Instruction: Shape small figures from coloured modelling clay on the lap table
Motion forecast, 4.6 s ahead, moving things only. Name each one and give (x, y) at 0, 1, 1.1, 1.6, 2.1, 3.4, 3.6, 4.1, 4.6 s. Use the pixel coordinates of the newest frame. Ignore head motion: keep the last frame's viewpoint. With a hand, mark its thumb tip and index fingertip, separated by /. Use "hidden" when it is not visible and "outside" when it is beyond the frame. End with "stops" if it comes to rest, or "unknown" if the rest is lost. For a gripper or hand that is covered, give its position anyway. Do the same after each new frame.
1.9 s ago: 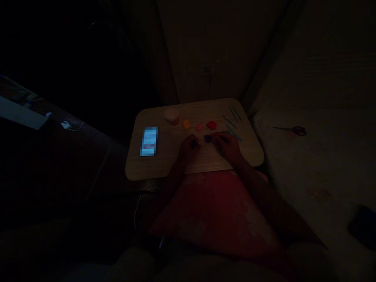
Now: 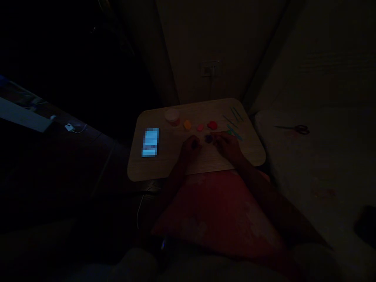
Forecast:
right hand: (215, 136)/(211, 135) (216, 136)/(212, 135) (215, 137)/(211, 135) (212, 140)/(214, 139) (218, 136)/(213, 134) (215, 138)/(215, 139) (212, 141)/(220, 142) (216, 136)/(214, 141) (213, 139)/(212, 138)

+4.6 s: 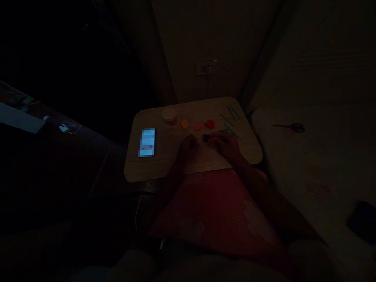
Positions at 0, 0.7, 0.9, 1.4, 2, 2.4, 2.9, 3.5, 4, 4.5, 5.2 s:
right hand: (211, 138)/(209, 137) (213, 134)/(211, 141) (213, 135)/(209, 136) (209, 140)/(214, 141) (213, 135)/(210, 138) (211, 138)/(208, 136) (215, 133)/(215, 142) (212, 138)/(209, 137) (210, 139)/(213, 141) (213, 136)/(210, 135) (214, 134)/(217, 142)

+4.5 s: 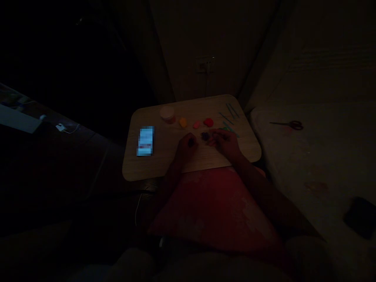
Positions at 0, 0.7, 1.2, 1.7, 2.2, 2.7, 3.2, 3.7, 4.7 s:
right hand: (211, 134)/(209, 133) (213, 133)/(216, 140) (212, 135)/(211, 134) (214, 132)/(212, 131) (215, 131)/(213, 129) (210, 135)/(213, 135) (214, 132)/(214, 137) (213, 134)/(210, 131) (213, 133)/(211, 131)

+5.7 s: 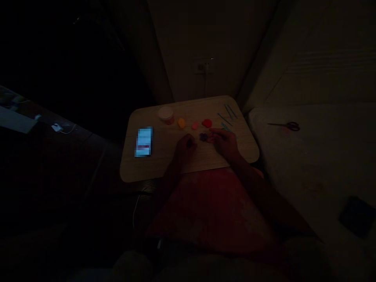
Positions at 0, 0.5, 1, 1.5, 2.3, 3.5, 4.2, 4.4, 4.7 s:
right hand: (212, 134)/(210, 131) (209, 137)/(213, 138) (215, 131)/(211, 131) (209, 136)/(212, 135) (219, 127)/(214, 130) (213, 133)/(211, 132) (211, 135)/(212, 136) (215, 132)/(212, 129) (215, 129)/(213, 133)

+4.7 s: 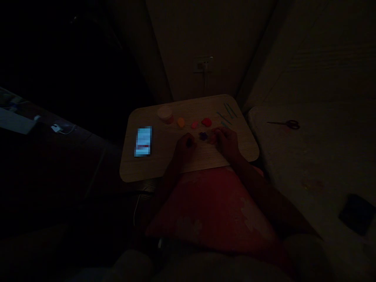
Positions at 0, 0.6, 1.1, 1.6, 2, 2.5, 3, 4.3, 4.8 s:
right hand: (215, 128)/(212, 133) (219, 125)/(215, 137) (211, 133)/(210, 130) (212, 132)/(216, 137) (213, 131)/(211, 129) (209, 135)/(214, 136) (215, 129)/(211, 131) (209, 135)/(211, 134) (217, 127)/(213, 131)

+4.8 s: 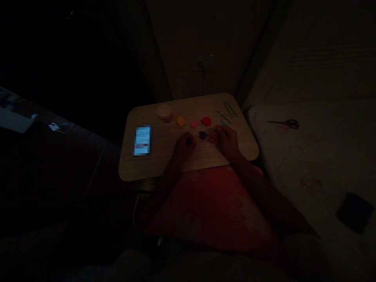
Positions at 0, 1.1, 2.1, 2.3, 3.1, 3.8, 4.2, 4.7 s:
right hand: (216, 126)/(213, 130) (215, 127)/(212, 128) (213, 129)/(209, 127) (213, 129)/(210, 130) (213, 129)/(209, 130) (208, 135)/(209, 133) (209, 135)/(209, 135) (216, 126)/(211, 132)

